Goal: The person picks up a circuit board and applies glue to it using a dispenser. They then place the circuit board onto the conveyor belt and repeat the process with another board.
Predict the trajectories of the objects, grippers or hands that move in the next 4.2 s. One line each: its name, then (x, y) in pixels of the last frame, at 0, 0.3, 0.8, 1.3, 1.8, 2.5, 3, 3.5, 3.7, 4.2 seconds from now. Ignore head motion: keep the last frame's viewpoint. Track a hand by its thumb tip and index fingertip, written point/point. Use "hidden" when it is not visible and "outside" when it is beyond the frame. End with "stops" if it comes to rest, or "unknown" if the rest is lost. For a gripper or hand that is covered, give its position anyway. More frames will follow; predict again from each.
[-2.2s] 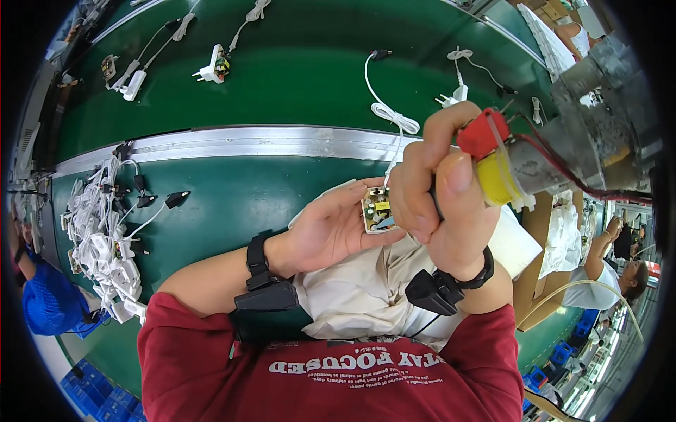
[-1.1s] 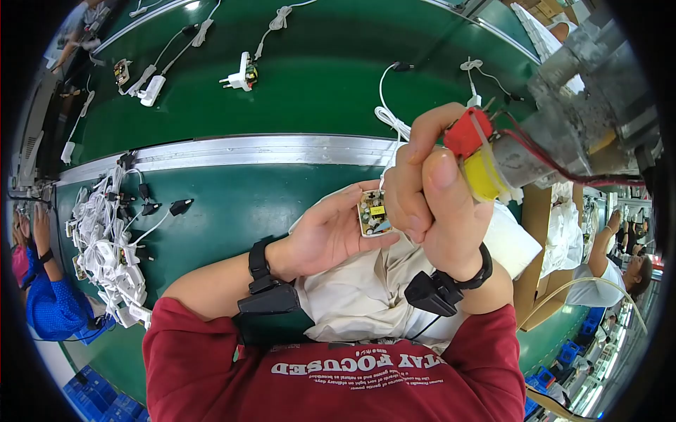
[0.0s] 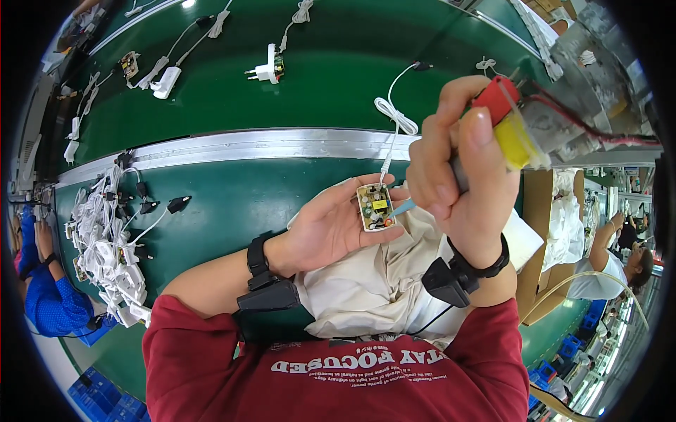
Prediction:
glue dispenser: (525, 135) (532, 134) (581, 175) (576, 196) (596, 192) (562, 203) (572, 183) (571, 197) (567, 204) hidden
white adapter with circuit board: (376, 207) (377, 207) (422, 110) (409, 110) (409, 110) (409, 110) (409, 110) hidden hidden hidden
white adapter with circuit board: (271, 66) (271, 66) (271, 66) (296, 40) (369, 265) (363, 257) (371, 255) (371, 249) (372, 247) (376, 245)
left hand: (354, 176)/(394, 180) (354, 176)/(393, 176) (413, 117)/(426, 86) (319, 52)/(305, 30) (377, 243)/(396, 212) (381, 258)/(401, 216) (385, 251)/(404, 213) (383, 243)/(403, 212) stops
right hand: (483, 110)/(447, 119) (482, 104)/(454, 108) (523, 134)/(473, 144) (488, 151)/(456, 166) (510, 124)/(468, 127) (498, 134)/(445, 157) (478, 135)/(446, 129) (470, 168)/(439, 146) (487, 167)/(437, 152) unknown

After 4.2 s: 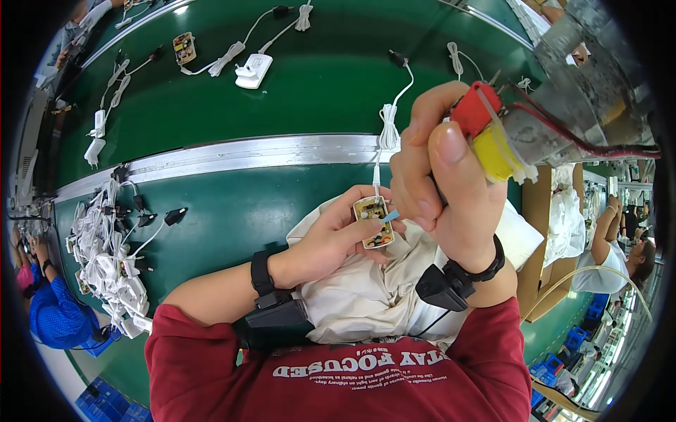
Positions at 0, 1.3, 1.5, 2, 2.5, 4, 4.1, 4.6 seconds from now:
glue dispenser: hidden (525, 144) (527, 143) (520, 160) (546, 143) (536, 112) (539, 110) (533, 115)
white adapter with circuit board: (374, 222) (376, 212) (377, 212) (384, 214) (396, 213) hidden (449, 85) hidden
white adapter with circuit board: (254, 71) (254, 71) (254, 71) (254, 71) (254, 71) (386, 222) stops
left hand: (378, 221)/(391, 194) (372, 200)/(391, 183) (372, 200)/(392, 184) (371, 196)/(399, 185) (379, 195)/(404, 183) (393, 225)/(404, 192) stops

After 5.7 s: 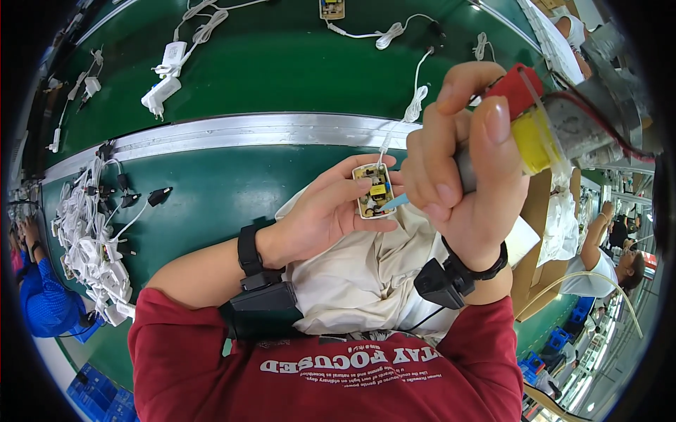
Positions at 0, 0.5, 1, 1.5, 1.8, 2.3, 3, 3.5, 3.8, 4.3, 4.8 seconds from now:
glue dispenser: (545, 137) (538, 150) (540, 142) (537, 144) (506, 145) (486, 132) (522, 102) (494, 116) (455, 117) (397, 142) (313, 159)
white adapter with circuit board: (374, 191) (375, 194) (380, 195) (387, 136) hidden hidden hidden hidden hidden hidden hidden
white adapter with circuit board: (332, 7) (332, 7) (332, 7) (332, 7) (332, 7) outside (318, 180) (304, 224) (286, 225) (269, 221) (255, 221)
left hand: (367, 178)/(390, 160) (366, 175)/(394, 162) (364, 177)/(393, 163) (384, 119)/(407, 103) (472, 76)/(473, 56) (378, 5)/outside (323, 165)/(335, 151) (331, 224)/(351, 186) (321, 224)/(343, 180) (308, 213)/(330, 176) (296, 211)/(318, 175)
right hand: (505, 90)/(450, 101) (496, 110)/(445, 119) (495, 105)/(445, 104) (478, 107)/(443, 110) (419, 118)/(404, 120) (379, 100)/(376, 112) (414, 38)/(384, 61) (365, 38)/(343, 70) (321, 47)/(322, 89) (237, 71)/(258, 83) (187, 133)/(214, 111)

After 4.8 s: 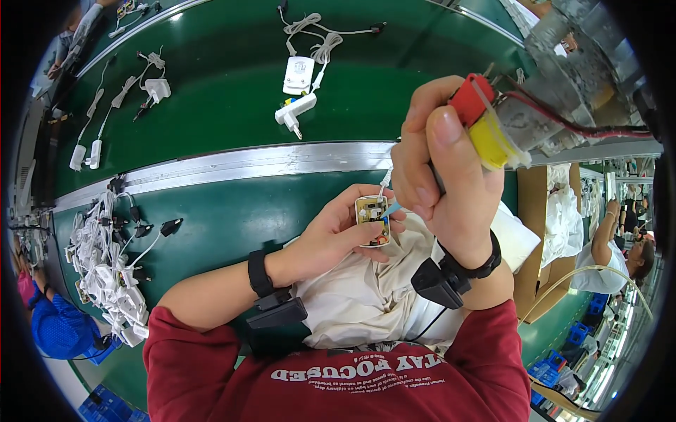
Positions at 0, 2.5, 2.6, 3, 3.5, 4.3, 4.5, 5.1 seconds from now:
glue dispenser: (505, 133) hidden (443, 135) (455, 110) (431, 123) (393, 143) (395, 131) (392, 129)
white adapter with circuit board: (373, 220) (349, 227) (348, 228) (343, 226) (326, 213) (334, 215) (335, 213) hidden
left hand: (380, 223)/(391, 194) (355, 230)/(370, 204) (354, 230)/(370, 205) (346, 226)/(363, 198) (322, 209)/(344, 184) (310, 201)/(345, 185) (311, 199)/(345, 182) (412, 105)/(422, 70)

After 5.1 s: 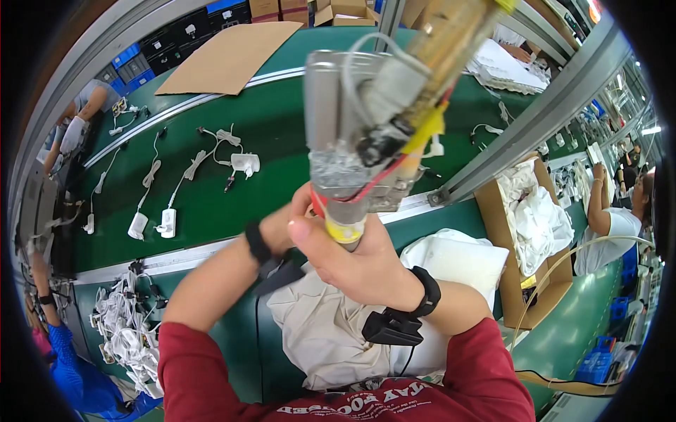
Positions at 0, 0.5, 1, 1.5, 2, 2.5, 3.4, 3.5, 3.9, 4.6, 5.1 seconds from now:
glue dispenser: (344, 211) (343, 196) (323, 201) (327, 195) (339, 169) (313, 167) (250, 209) (242, 219) (228, 229) (208, 244) (218, 225)
white adapter with circuit board: hidden hidden hidden (216, 183) (242, 179) (303, 276) (281, 271) (278, 271) (269, 270) (266, 272) (257, 258)
left hand: (367, 183)/(372, 153) (436, 174)/(431, 156) (347, 159)/(342, 143) (217, 182)/(205, 160) (252, 188)/(244, 178) (310, 274)/(317, 254) (282, 273)/(293, 250) (277, 270)/(289, 248) (263, 267)/(278, 247) (246, 261)/(270, 250) (250, 246)/(273, 227)
right hand: (296, 225)/(295, 215) (279, 224)/(278, 200) (260, 222)/(261, 206) (267, 205)/(274, 207) (281, 177)/(285, 187) (270, 163)/(271, 175) (221, 195)/(234, 202) (215, 205)/(230, 212) (205, 219)/(223, 223) (186, 242)/(209, 237) (178, 225)/(190, 218)

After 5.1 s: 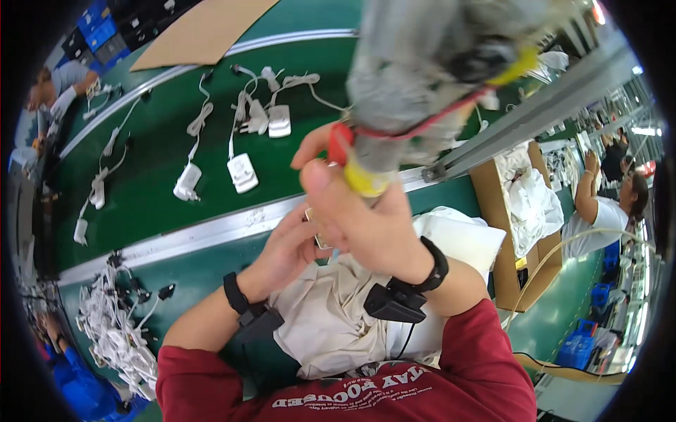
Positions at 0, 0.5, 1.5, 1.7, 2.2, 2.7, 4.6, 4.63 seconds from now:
glue dispenser: (372, 164) (380, 99) (426, 85) (404, 98) (437, 109) (447, 104) (445, 95) (444, 97)
white adapter with circuit board: (320, 227) (444, 115) (483, 116) stops
white adapter with circuit board: (279, 120) hidden hidden hidden (281, 112) (275, 90) (334, 154) (334, 155)
left hand: (322, 211)/(338, 193) (401, 123)/(407, 108) (432, 105)/(429, 84) (372, 109)/(368, 90) (262, 132)/(268, 117) (263, 78)/(258, 64) (320, 99)/(311, 89) (314, 93)/(307, 84)
right hand: (313, 162)/(305, 162) (371, 121)/(335, 97) (449, 108)/(405, 84) (409, 116)/(373, 93) (389, 102)/(378, 116) (386, 100)/(377, 116) (391, 97)/(384, 114) (392, 98)/(385, 115)

